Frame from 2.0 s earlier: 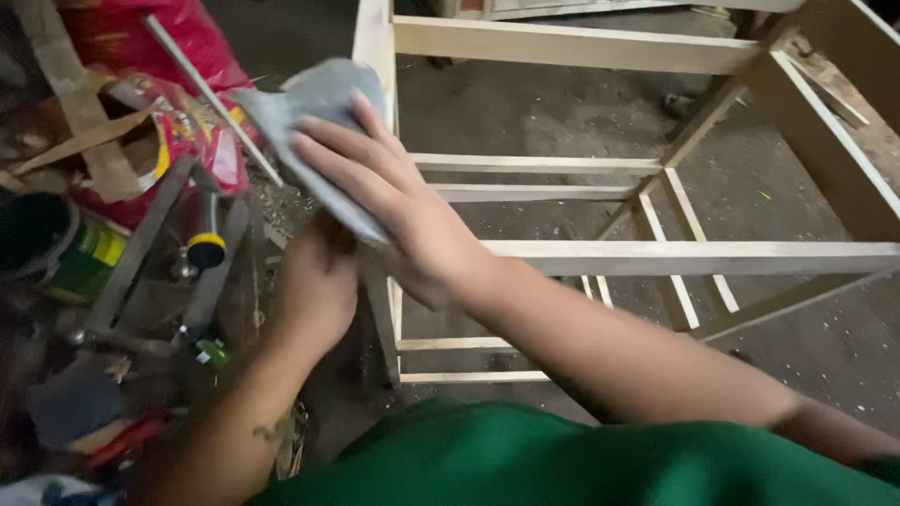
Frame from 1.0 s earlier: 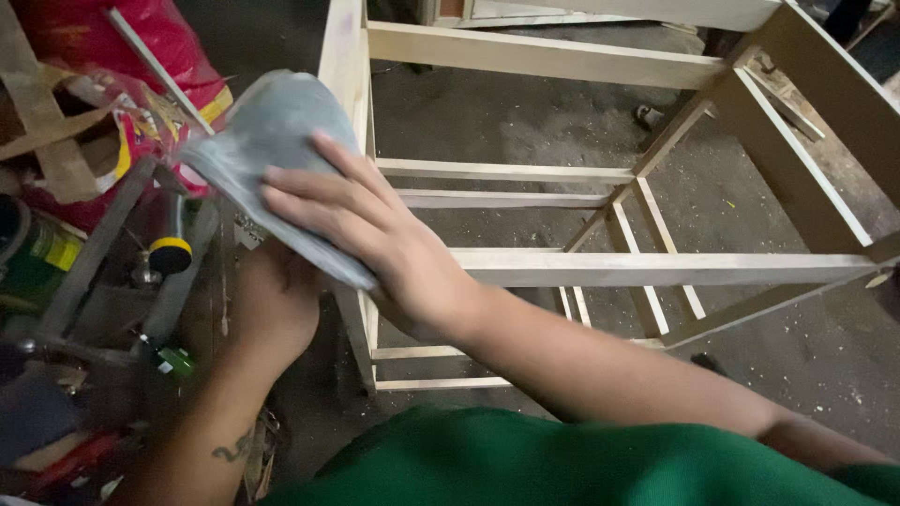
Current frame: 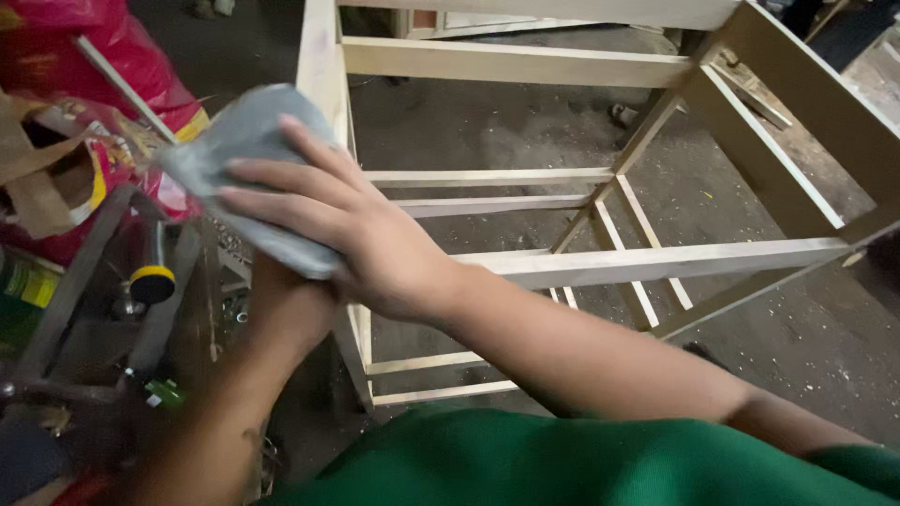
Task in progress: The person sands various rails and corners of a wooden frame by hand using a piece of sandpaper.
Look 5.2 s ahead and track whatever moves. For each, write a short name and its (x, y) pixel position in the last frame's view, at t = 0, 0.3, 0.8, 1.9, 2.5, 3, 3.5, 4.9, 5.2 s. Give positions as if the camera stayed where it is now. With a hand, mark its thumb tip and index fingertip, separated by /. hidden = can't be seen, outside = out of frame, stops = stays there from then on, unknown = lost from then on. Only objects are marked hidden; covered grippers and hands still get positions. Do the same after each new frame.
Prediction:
gray sandpaper sheet: (259, 171) (277, 178) (251, 170) (281, 192) (245, 149) (266, 174) (262, 173) (235, 145) (292, 192)
left hand: (357, 242)/(333, 187) (366, 217)/(336, 178) (355, 215)/(325, 177) (353, 211)/(327, 169) (351, 208)/(320, 161) (349, 205)/(322, 168) (359, 208)/(325, 166) (359, 203)/(321, 155) (352, 198)/(321, 162)
right hand: (301, 256)/(245, 201) (318, 266)/(273, 207) (311, 261)/(246, 202) (315, 273)/(270, 216) (301, 244)/(260, 185) (304, 248)/(263, 190) (306, 256)/(258, 192) (288, 227)/(236, 170) (339, 269)/(302, 217)

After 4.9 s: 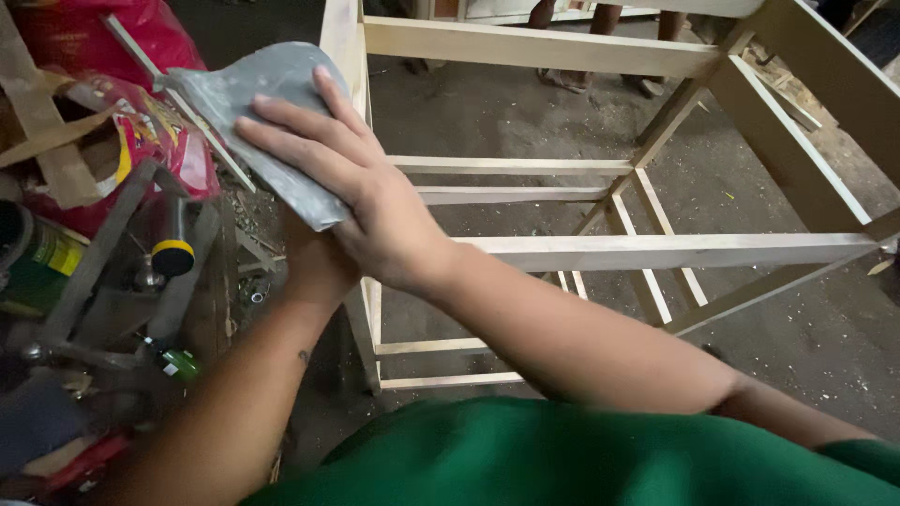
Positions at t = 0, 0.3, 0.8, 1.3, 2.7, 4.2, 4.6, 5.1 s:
gray sandpaper sheet: (267, 124) (320, 172) (268, 135) (270, 134) (451, 262) (695, 251) (719, 249) (694, 247)
left hand: (378, 189)/(344, 140) (371, 185)/(343, 148) (371, 191)/(330, 140) (369, 187)/(341, 141) (352, 181)/(346, 171) (645, 273)/(608, 258) (627, 270)/(595, 255) (638, 265)/(605, 250)
right hand: (313, 207)/(267, 149) (361, 250)/(329, 196) (299, 222)/(253, 164) (326, 224)/(267, 162) (470, 290)/(438, 231) (701, 285)/(697, 230) (697, 276)/(705, 230) (676, 278)/(688, 230)

